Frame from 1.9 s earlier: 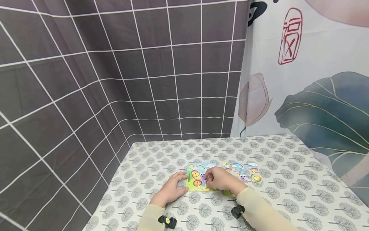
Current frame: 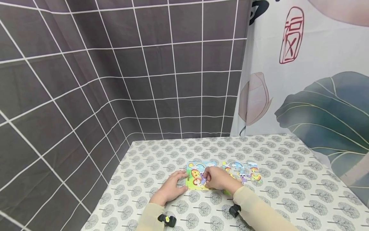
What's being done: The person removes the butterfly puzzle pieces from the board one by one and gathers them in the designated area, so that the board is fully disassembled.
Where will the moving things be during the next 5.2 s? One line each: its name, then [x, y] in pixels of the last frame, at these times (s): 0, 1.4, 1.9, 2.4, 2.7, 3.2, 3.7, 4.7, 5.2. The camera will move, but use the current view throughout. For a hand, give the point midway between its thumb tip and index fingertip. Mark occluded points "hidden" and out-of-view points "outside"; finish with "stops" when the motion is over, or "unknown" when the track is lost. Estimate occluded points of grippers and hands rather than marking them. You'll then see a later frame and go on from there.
puzzle piece with purple butterfly body: [201, 182] [203, 182] [212, 182] [220, 181] [226, 180] [233, 180] [242, 184] [245, 188] [245, 188]
right hand: [209, 184] [211, 183] [219, 182] [228, 181] [234, 181] [242, 182] [251, 186] [255, 191] [254, 190]

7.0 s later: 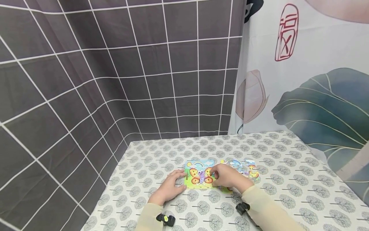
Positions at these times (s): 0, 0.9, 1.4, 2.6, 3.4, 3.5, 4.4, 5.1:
corner puzzle piece with orange wing and grass: [210, 182] [210, 182] [210, 182] [210, 181] [215, 180] [217, 180] [243, 184] [258, 187]
right hand: [214, 181] [214, 184] [215, 184] [215, 179] [222, 177] [223, 176] [248, 180] [265, 184]

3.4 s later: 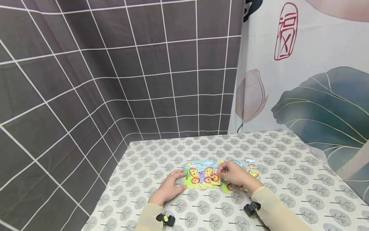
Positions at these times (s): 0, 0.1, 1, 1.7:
corner puzzle piece with orange wing and grass: [215, 180] [217, 180] [243, 183] [258, 186]
right hand: [222, 177] [223, 176] [248, 180] [265, 184]

